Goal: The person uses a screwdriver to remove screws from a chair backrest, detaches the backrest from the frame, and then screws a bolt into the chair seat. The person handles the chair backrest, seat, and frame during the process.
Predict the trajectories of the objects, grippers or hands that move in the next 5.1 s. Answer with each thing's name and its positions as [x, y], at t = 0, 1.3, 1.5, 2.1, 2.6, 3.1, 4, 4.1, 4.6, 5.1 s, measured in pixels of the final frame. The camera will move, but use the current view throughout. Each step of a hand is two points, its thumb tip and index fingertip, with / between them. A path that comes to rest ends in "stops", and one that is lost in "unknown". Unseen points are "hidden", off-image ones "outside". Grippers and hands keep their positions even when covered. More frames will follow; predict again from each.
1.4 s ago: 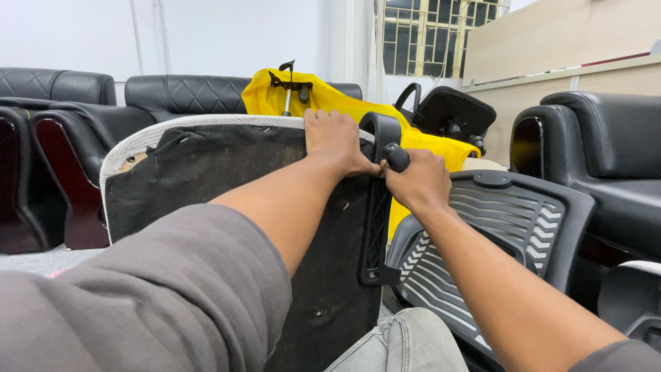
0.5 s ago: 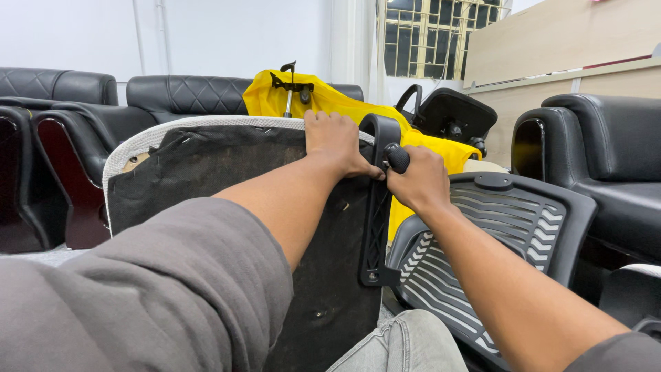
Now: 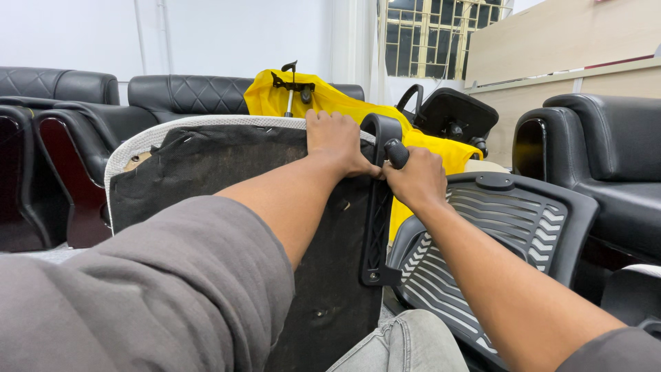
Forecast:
black-handled screwdriver: [397, 154] [462, 177] [457, 179] [444, 182] [443, 180] [450, 174] [447, 180] stops
left hand: [378, 178]/[343, 129] [390, 172]/[340, 135] [391, 173]/[340, 136] [386, 173]/[336, 134] stops
right hand: [384, 165]/[398, 164] [469, 173]/[476, 171] [462, 174]/[466, 171] [444, 188]/[466, 171] [455, 187]/[479, 172] [456, 184]/[482, 166] [446, 193]/[464, 162] [449, 195]/[469, 163] [456, 182]/[476, 160] [453, 189]/[469, 164]

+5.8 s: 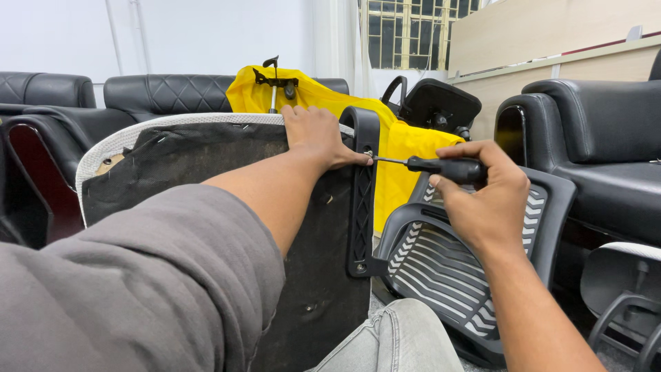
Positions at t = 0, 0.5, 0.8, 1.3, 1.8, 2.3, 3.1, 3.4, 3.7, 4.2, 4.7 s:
black-handled screwdriver: [428, 165] [438, 157] [433, 158] [425, 159] [428, 166] [426, 168] [424, 166] [426, 162] [424, 163] [468, 158] [391, 150]
right hand: [435, 176]/[446, 154] [454, 148]/[481, 146] [447, 151]/[472, 154] [434, 165]/[453, 155] [439, 182]/[444, 157] [437, 186]/[448, 159] [441, 180]/[444, 153] [435, 180]/[443, 154] [436, 178]/[445, 147] [458, 145]/[479, 143] [370, 154]/[381, 164]

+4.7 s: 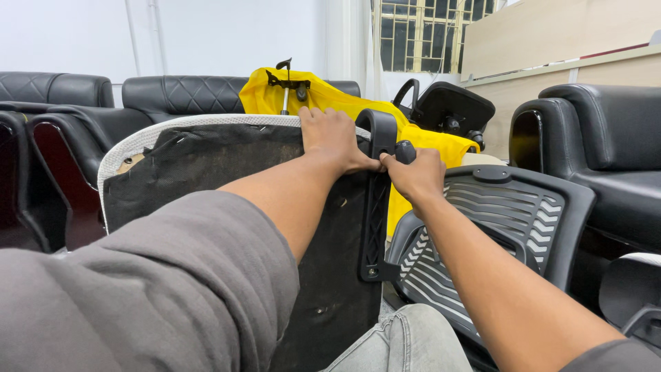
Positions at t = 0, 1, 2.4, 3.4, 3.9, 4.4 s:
black-handled screwdriver: [405, 154] [474, 215] [518, 363] [470, 238] [438, 298] [404, 308]
chair seat with black underside: [244, 210] [245, 210] hidden [242, 227] stops
metal bolt: [383, 154] [438, 215] hidden hidden hidden hidden
right hand: [383, 158]/[395, 168] [450, 215]/[451, 225] [496, 368]/outside [446, 237]/[467, 228] [456, 300]/[447, 299] [417, 316]/[409, 317]

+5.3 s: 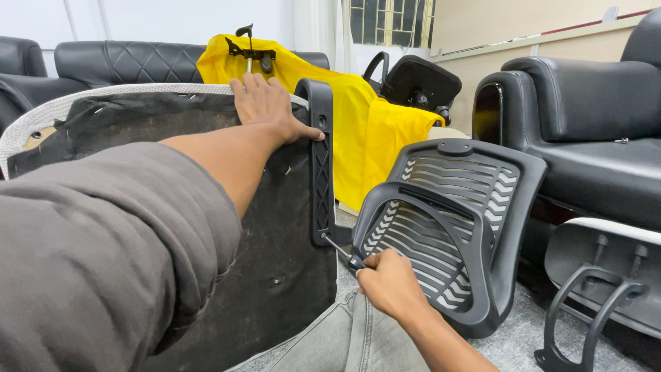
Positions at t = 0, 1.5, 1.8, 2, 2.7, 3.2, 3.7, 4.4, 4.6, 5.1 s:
black-handled screwdriver: [354, 263] [374, 256] [378, 233] [365, 235] [361, 243] [348, 252] [341, 260] [338, 260] [336, 258] [328, 252]
chair seat with black underside: [191, 217] hidden [195, 201] [195, 203] [219, 233] [203, 221] [196, 212] [196, 216] stops
black plastic armrest: [322, 167] hidden [341, 171] [344, 173] [290, 181] [297, 167] [305, 165] [307, 166] [303, 167] [299, 167]
metal bolt: [324, 236] [330, 237] [330, 237] [330, 237] [302, 222] [315, 234] [313, 238] stops
right hand: [364, 272]/[361, 273] [384, 268]/[377, 278] [377, 244]/[374, 249] [364, 244]/[362, 246] [361, 254]/[361, 256] [357, 265]/[355, 266] [350, 271]/[354, 259] [347, 273]/[348, 265] [347, 274]/[339, 278] [334, 287]/[342, 274]

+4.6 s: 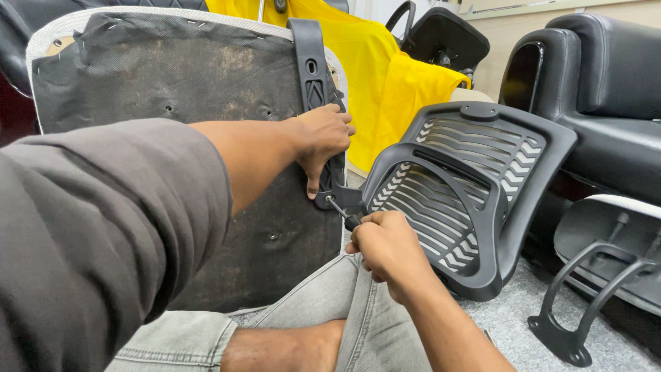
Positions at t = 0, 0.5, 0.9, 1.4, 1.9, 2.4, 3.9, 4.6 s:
black-handled screwdriver: [351, 221] [342, 214] [356, 232] [347, 224] [348, 217] [345, 212] [335, 222] [343, 222]
right hand: [362, 239]/[352, 243] [345, 252]/[355, 239] [354, 224]/[350, 228] [346, 234]/[347, 237] [342, 225]/[340, 230] [356, 221]/[351, 226] [326, 228]/[330, 206] [345, 236]/[337, 201]

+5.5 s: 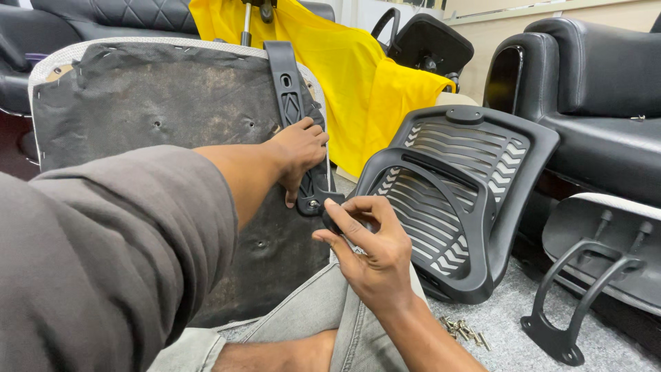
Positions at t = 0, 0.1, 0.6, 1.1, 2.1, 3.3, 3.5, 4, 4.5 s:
black-handled screwdriver: [333, 220] [330, 223] [329, 218] [341, 206] [334, 220] [329, 220] [331, 219] [331, 210] [337, 204]
right hand: [328, 233]/[327, 200] [333, 233]/[324, 203] [339, 231]/[323, 204] [333, 218]/[355, 198] [321, 239]/[335, 198] [335, 238]/[323, 200] [328, 233]/[325, 201] [333, 232]/[325, 197] [329, 217]/[351, 189]

